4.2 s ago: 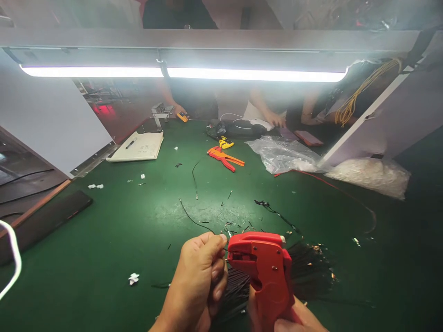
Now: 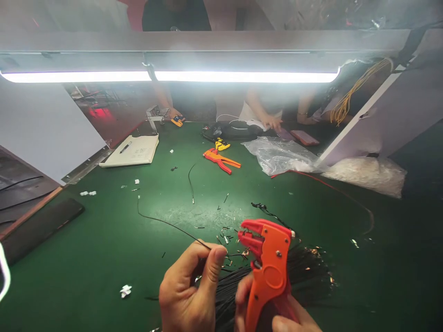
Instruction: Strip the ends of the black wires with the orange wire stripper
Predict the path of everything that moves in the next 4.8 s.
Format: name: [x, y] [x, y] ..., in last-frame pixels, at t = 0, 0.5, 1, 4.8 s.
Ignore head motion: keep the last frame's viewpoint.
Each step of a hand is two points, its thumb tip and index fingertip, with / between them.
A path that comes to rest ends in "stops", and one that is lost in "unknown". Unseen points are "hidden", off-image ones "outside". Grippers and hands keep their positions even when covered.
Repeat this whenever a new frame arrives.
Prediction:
orange and red wire stripper: [271, 263] [264, 241] [255, 252] [256, 251]
single black wire: [173, 226] [150, 247] [178, 235] hidden
left hand: [224, 245]/[226, 263] [225, 253]/[239, 257] [244, 269]/[254, 270] unknown
right hand: [278, 316]/[242, 288] [264, 268]/[266, 229] [277, 268]/[268, 247] unknown

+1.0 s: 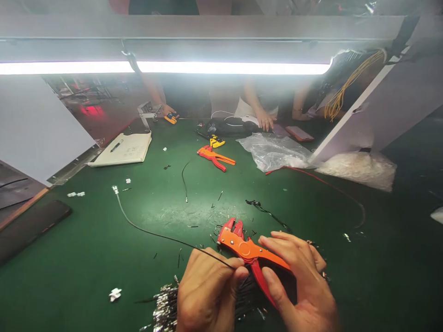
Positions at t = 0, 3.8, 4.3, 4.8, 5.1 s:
single black wire: [166, 237] hidden [187, 246] [188, 243] [194, 245]

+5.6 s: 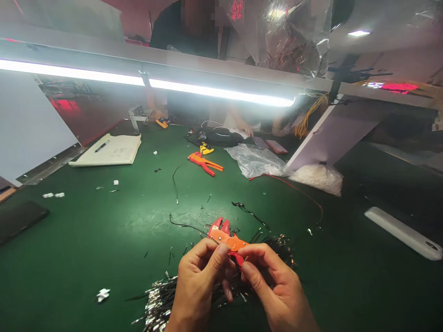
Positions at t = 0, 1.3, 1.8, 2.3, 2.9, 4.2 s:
orange and red wire stripper: [233, 244] [233, 244] [233, 244] [233, 244] [236, 237] [247, 230]
single black wire: [197, 230] [165, 231] [167, 231] [165, 231] [160, 236] [169, 252]
left hand: [231, 244]/[231, 263] [215, 234]/[209, 245] [219, 237]/[213, 250] [211, 234]/[209, 242] [215, 238]/[215, 243] [216, 251]/[223, 253]

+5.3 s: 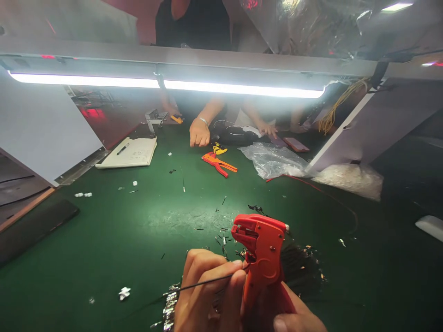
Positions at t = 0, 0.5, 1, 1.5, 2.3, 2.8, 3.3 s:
orange and red wire stripper: [265, 258] [267, 260] [270, 262] [270, 259] [285, 233] [278, 259] [281, 257]
single black wire: [181, 289] [185, 315] [206, 327] [204, 319] [155, 231] [163, 234] [192, 231]
left hand: [230, 272]/[241, 268] [244, 280]/[254, 280] [242, 280]/[250, 283] [237, 278]/[245, 280] [219, 247]/[224, 266] [219, 249]/[227, 263] [239, 251]/[245, 259]
right hand: outside/[239, 274] [277, 327]/[249, 318] [276, 316]/[255, 314] [275, 297]/[262, 314] [278, 255]/[271, 249] [285, 293]/[273, 284] [283, 290]/[269, 274]

